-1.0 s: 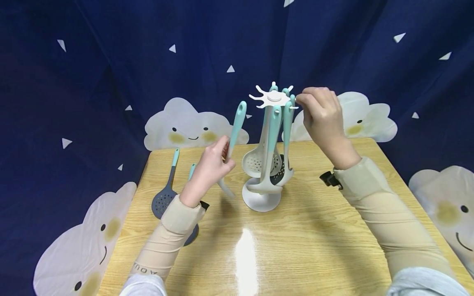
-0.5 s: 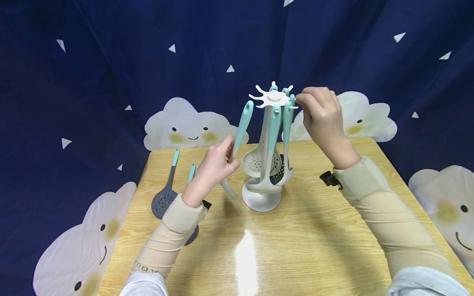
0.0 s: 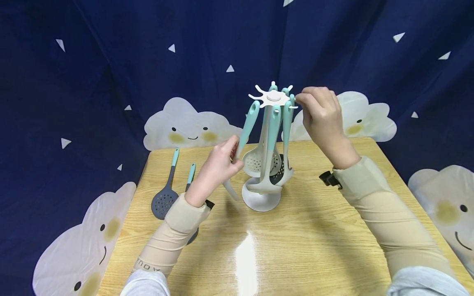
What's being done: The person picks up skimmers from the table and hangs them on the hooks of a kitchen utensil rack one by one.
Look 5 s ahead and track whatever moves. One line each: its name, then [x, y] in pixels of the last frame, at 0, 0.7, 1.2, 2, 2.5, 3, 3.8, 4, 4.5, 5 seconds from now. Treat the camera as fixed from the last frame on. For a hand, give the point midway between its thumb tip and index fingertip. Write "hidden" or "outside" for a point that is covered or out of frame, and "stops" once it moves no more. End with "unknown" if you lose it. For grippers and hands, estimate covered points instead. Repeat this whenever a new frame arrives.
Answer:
white skimmer with teal handle: [238, 152] [244, 153] [250, 151] [255, 151] stops
left hand: [239, 155] [246, 156] [251, 156] [256, 153] [257, 152] [231, 140] [202, 158] [199, 165] [195, 175] [195, 177]

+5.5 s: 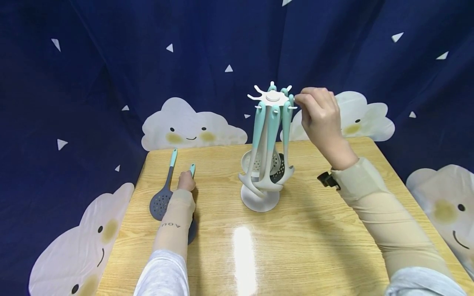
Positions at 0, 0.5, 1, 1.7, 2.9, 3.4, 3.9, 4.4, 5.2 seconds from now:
dark gray skimmer with long teal handle: [186, 201] [191, 199] [197, 186] [207, 160] [226, 138] [228, 137] [232, 139] [237, 141] [243, 143]
left hand: [195, 178] [201, 173] [211, 163] [219, 142] [233, 119] [237, 118] [242, 121] [245, 123] [248, 125]

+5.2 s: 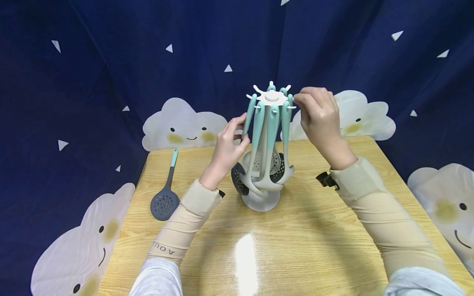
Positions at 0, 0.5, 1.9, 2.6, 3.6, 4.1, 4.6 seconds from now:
left hand: [248, 125] [249, 125] [225, 152] [243, 178] [252, 181] [253, 181] [253, 185]

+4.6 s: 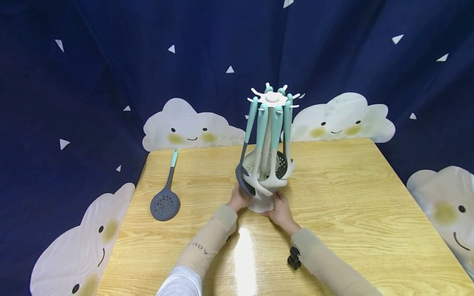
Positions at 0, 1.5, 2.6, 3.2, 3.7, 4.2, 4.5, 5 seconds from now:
white skimmer with teal handle: [258, 154] [265, 155] stops
dark gray skimmer with long teal handle: [245, 146] [248, 152] stops
left hand: [253, 186] [251, 194] [251, 202] [251, 202] [238, 195] [213, 170] [201, 163] [187, 158]
right hand: [268, 202] [271, 200] [272, 198] [272, 198] [288, 188] [310, 133] [311, 110] [298, 98]

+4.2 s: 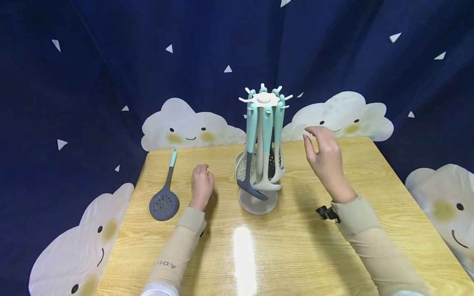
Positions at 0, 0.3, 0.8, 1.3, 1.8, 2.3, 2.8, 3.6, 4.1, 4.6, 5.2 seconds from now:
dark gray skimmer with short teal grip: [167, 185] [167, 185] [167, 185] [167, 185] [167, 185] [167, 185] [168, 185] [172, 187] [181, 185] [189, 171] [195, 161]
left hand: [211, 169] [200, 162] [186, 158] [179, 163] [178, 170] [177, 175] [176, 178] [179, 180] [186, 180] [195, 170] [200, 161]
right hand: [308, 132] [308, 109] [295, 97] stops

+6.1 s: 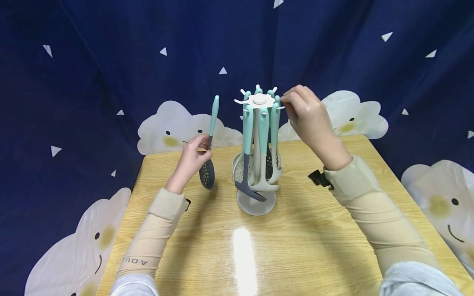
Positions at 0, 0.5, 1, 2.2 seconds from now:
dark gray skimmer with short teal grip: [210, 142] [217, 140] [221, 140] hidden
left hand: [212, 145] [219, 143] [222, 143] unknown

